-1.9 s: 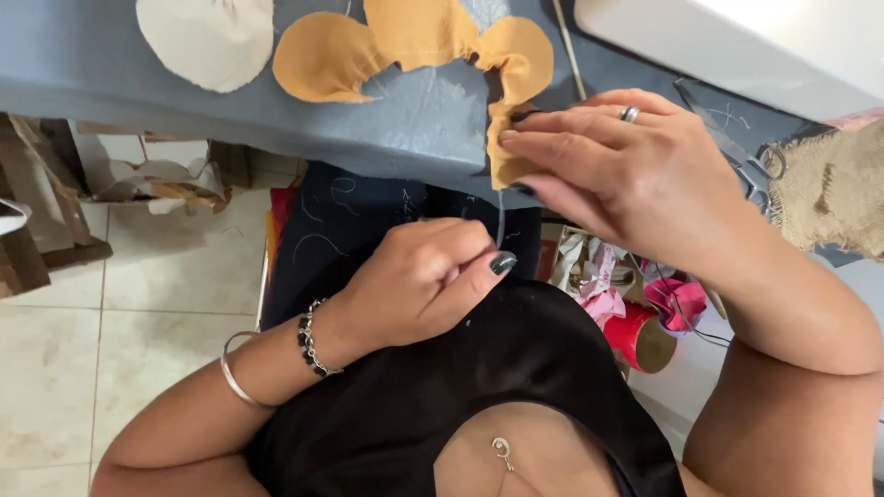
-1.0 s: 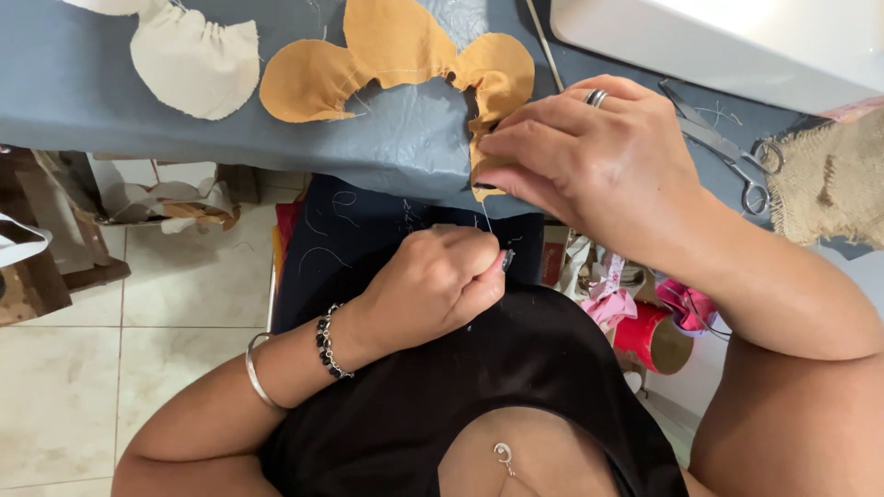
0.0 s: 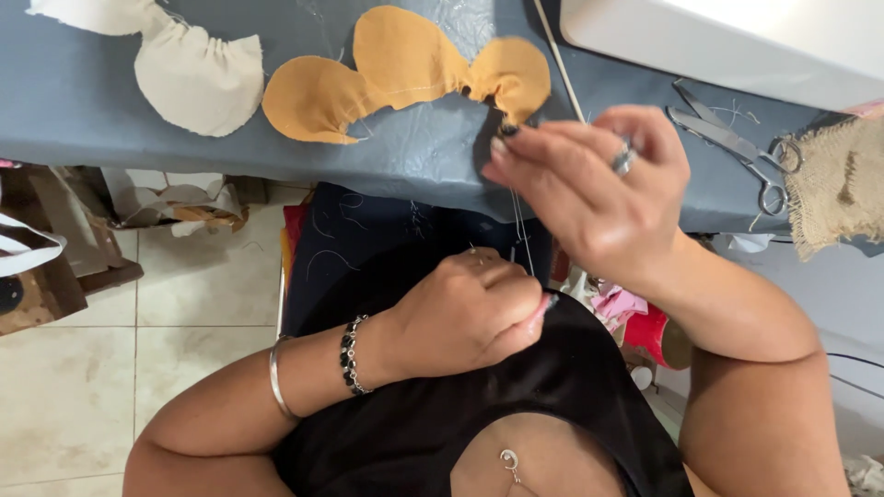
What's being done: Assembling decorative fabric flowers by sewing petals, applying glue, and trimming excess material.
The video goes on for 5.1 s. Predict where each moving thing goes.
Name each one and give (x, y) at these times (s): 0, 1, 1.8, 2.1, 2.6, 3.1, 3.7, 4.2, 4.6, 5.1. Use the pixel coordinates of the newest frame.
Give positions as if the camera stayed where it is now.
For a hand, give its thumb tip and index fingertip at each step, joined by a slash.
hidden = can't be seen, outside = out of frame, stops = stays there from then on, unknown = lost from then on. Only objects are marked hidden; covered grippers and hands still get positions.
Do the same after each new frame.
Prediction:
orange fabric petal strip: (431, 69) (458, 62) (445, 116) (473, 106) (474, 105) (483, 104) (475, 117) (503, 99) (453, 86) (476, 84)
needle with white thread: (524, 242) (412, 256) (472, 242) (490, 237) (501, 238) hidden hidden (530, 240) (525, 234) (540, 228)
left hand: (542, 295)/(505, 311) (408, 319)/(376, 289) (521, 275)/(507, 261) (480, 152)/(522, 137) (471, 115)/(485, 120) (457, 108)/(490, 76) (400, 80)/(451, 68) (507, 112)/(506, 129) (517, 169)/(544, 146) (551, 183)/(553, 177)
right hand: (483, 150)/(502, 154) (519, 288)/(524, 262) (509, 218)/(491, 212) (529, 223)/(508, 229) (527, 247)/(510, 252) (558, 235)/(553, 241) (557, 247)/(543, 258) (549, 252)/(535, 262) (550, 242)/(532, 251) (556, 244)/(550, 255)

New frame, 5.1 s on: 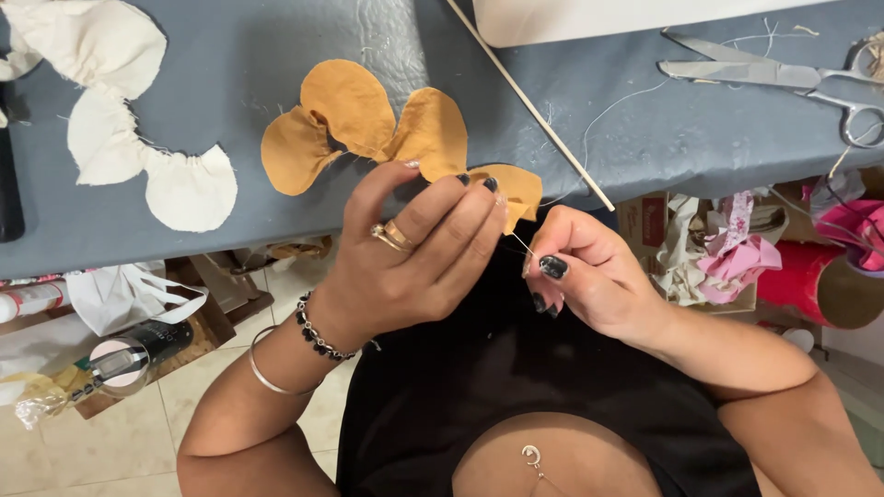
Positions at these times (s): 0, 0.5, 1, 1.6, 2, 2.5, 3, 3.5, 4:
orange fabric petal strip: (396, 138) (393, 126) (383, 120) (381, 119) (384, 119) (398, 156) (400, 157) (396, 150) (396, 150)
needle with white thread: (524, 244) (537, 251) (548, 261) (513, 246) (544, 275) (524, 308) (533, 332) (564, 298) (574, 254)
left hand: (490, 216)/(496, 206) (505, 214)/(491, 188) (449, 225)/(445, 223) (519, 280)/(528, 265) (516, 255)/(527, 242) (495, 224)/(502, 228) (479, 220)/(497, 226) (503, 306)/(508, 289) (491, 233)/(502, 246)
right hand: (542, 259)/(542, 270) (580, 281)/(569, 273) (587, 288)/(583, 282) (531, 315)/(534, 265) (566, 312)/(561, 303) (559, 370)/(547, 365) (581, 416)/(585, 410) (603, 337)/(619, 329) (680, 290)/(662, 252)

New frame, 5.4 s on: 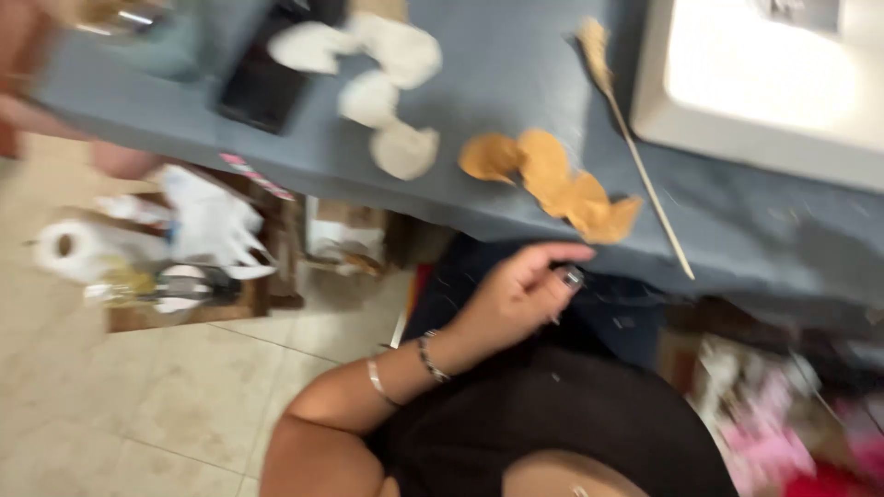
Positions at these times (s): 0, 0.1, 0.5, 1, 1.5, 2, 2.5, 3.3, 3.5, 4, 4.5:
orange fabric petal strip: (555, 182) (555, 182) (560, 184) (564, 181) (561, 180) (562, 183) (562, 183) (593, 219) (607, 227) (602, 218) (605, 219)
metal scissors: hidden hidden (719, 323) (673, 286) (683, 294) (746, 368) outside (694, 210) (704, 208) (716, 209) (730, 226)
needle with white thread: hidden hidden (612, 288) (606, 291) (605, 291) (576, 298) hidden hidden hidden hidden hidden
left hand: (569, 278)/(585, 250) (568, 274)/(586, 255) (572, 283)/(598, 285) (571, 301)/(607, 269) (569, 297)/(605, 264) (505, 302)/(541, 293) (448, 235)/(440, 219) (569, 156)/(593, 139) (576, 165)/(613, 143) (576, 178)/(607, 144) (575, 190)/(612, 117)

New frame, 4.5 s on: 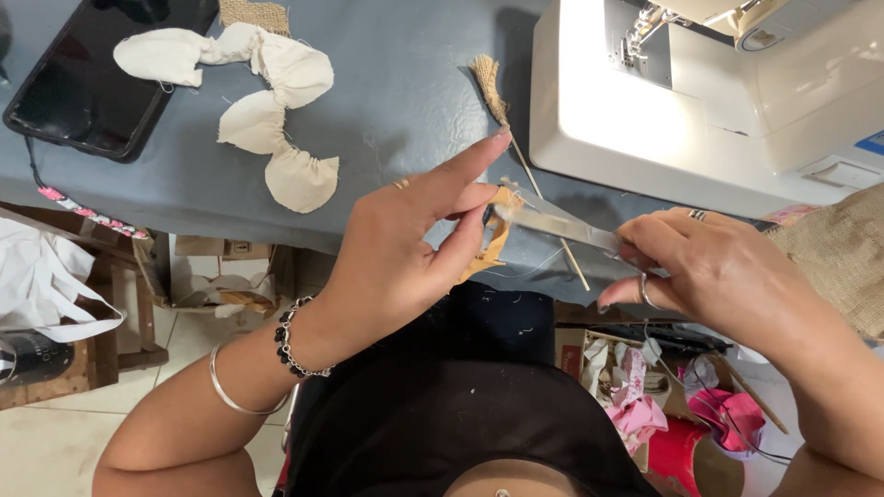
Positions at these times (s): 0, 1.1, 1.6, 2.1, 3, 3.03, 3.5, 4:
orange fabric petal strip: (495, 237) (511, 240) (531, 120) (441, 145) (424, 161) stops
metal scissors: (597, 237) (624, 224) (665, 255) (688, 236) (695, 233) stops
mate cup with red straw: hidden hidden hidden hidden outside outside outside (535, 313)
left hand: (467, 213)/(496, 143) (482, 224)/(508, 157) (546, 5)/(464, 62) (392, 201)/(419, 197) outside outside (87, 74)/outside (544, 400)/(510, 211)
right hand: (606, 299)/(636, 250) (616, 290)/(636, 249) (711, 303)/(685, 278) (712, 256)/(705, 223) (542, 276)/(553, 229) (542, 276)/(554, 229) (542, 277)/(557, 231) (554, 274)/(556, 232)

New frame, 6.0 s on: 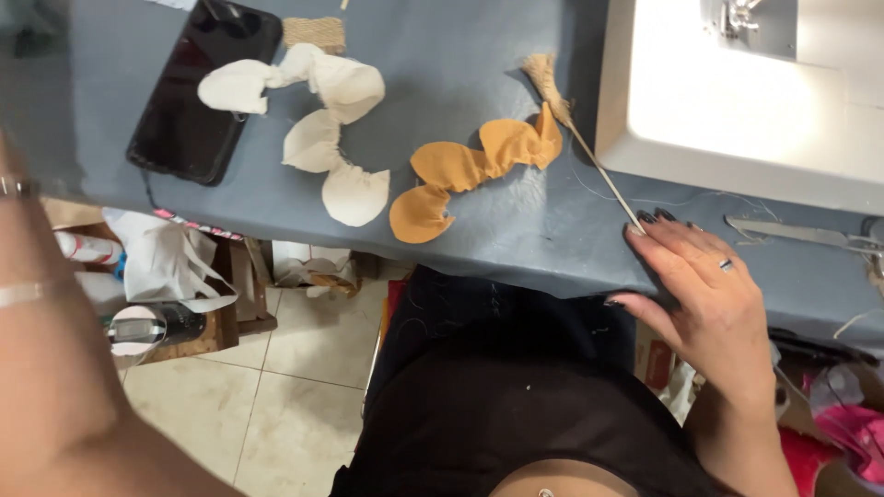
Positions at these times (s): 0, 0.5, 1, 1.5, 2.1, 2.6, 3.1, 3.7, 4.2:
orange fabric petal strip: (477, 160) (477, 160) (477, 160) (479, 168) (434, 179) (441, 175) (449, 167) (453, 159) (470, 156)
white fabric petal strip: (320, 121) (355, 105) (483, 33) (527, 37) stops
wooden skewer with burlap tip: (591, 157) (611, 183) (765, 160) (740, 139) (426, 66) (466, 79) (472, 79) (478, 46) (450, 56)
right hand: (613, 294)/(634, 237) (680, 283)/(671, 274) (778, 297)/(789, 269) (648, 249)/(645, 244) (458, 176)/(437, 141) (476, 170)/(465, 142) (463, 181)/(448, 134) (468, 154)/(460, 129) (488, 160)/(488, 168)

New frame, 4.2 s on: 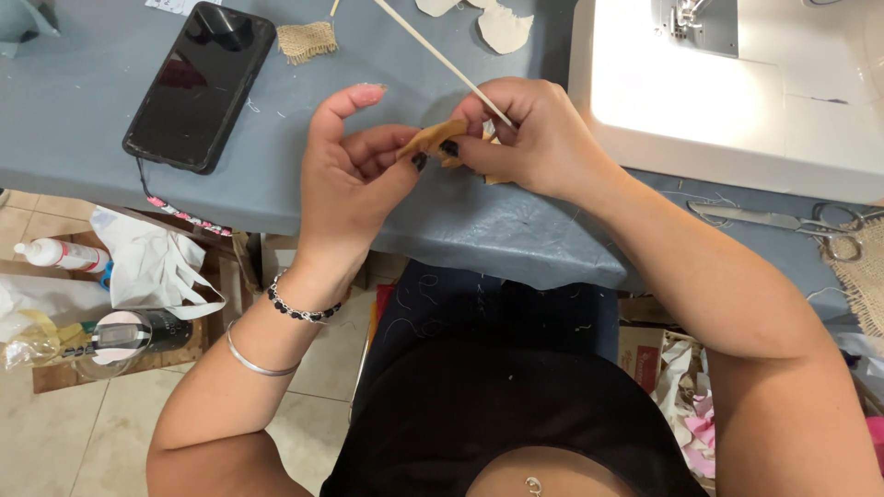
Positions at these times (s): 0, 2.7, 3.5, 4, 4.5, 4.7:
orange fabric petal strip: (447, 139) (397, 151) (396, 157) (397, 153) (394, 153) (391, 148)
wooden skewer with burlap tip: (428, 48) (421, 97) stops
left hand: (417, 158)/(381, 102) (444, 250)/(397, 165) (463, 257)/(435, 181) (452, 245)/(431, 183) (438, 244)/(418, 182) (437, 247)/(417, 183)

